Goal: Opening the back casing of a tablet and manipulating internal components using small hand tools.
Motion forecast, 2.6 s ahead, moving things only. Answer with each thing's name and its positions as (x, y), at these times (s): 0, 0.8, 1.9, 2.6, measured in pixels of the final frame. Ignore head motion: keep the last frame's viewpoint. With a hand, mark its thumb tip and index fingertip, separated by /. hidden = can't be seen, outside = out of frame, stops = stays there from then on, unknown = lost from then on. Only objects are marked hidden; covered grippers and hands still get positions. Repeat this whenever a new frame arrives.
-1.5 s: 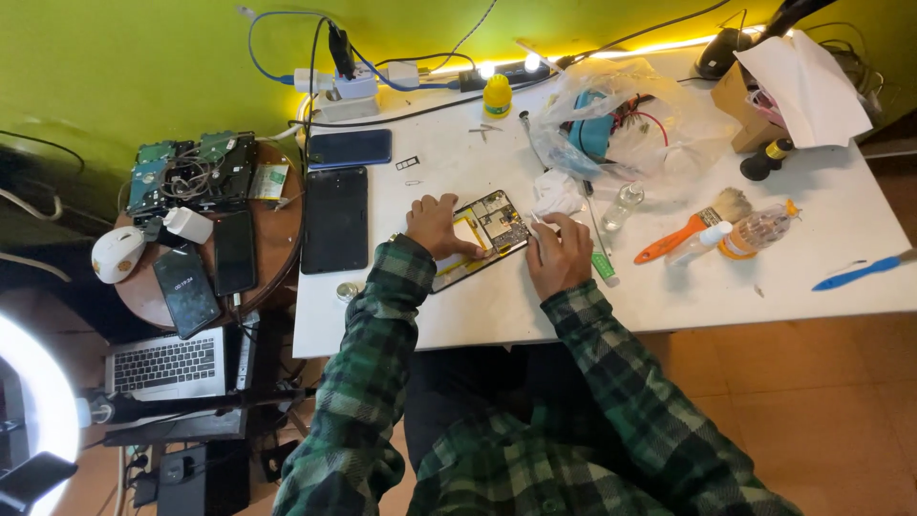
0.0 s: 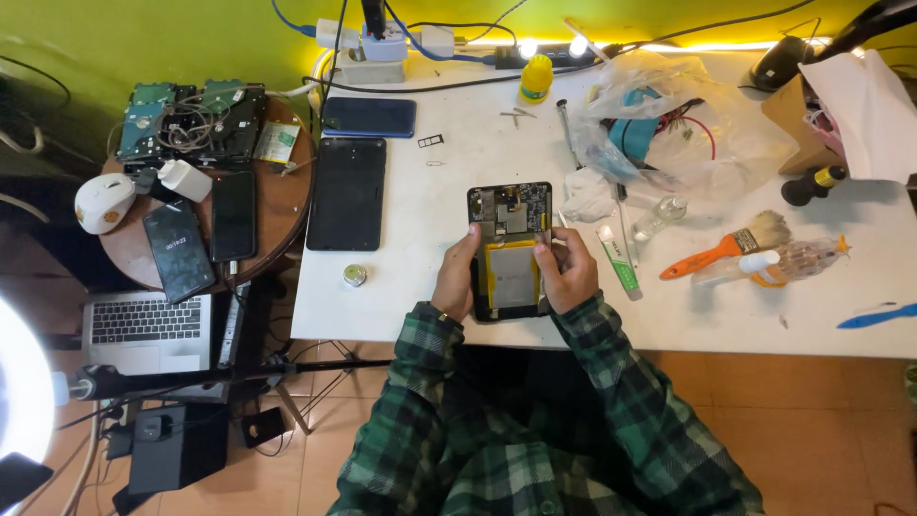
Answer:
opened tablet with exposed battery: (510, 251) (509, 252) (507, 252) (486, 223)
thin metal hand tool: (552, 241) (551, 240) (546, 231) (563, 223)
left hand: (486, 220)/(498, 214) (483, 220)/(501, 218) (475, 210)/(473, 200) (445, 223)/(455, 209)
right hand: (539, 244)/(543, 232) (539, 244)/(544, 232) (545, 238)/(551, 230) (570, 244)/(563, 231)

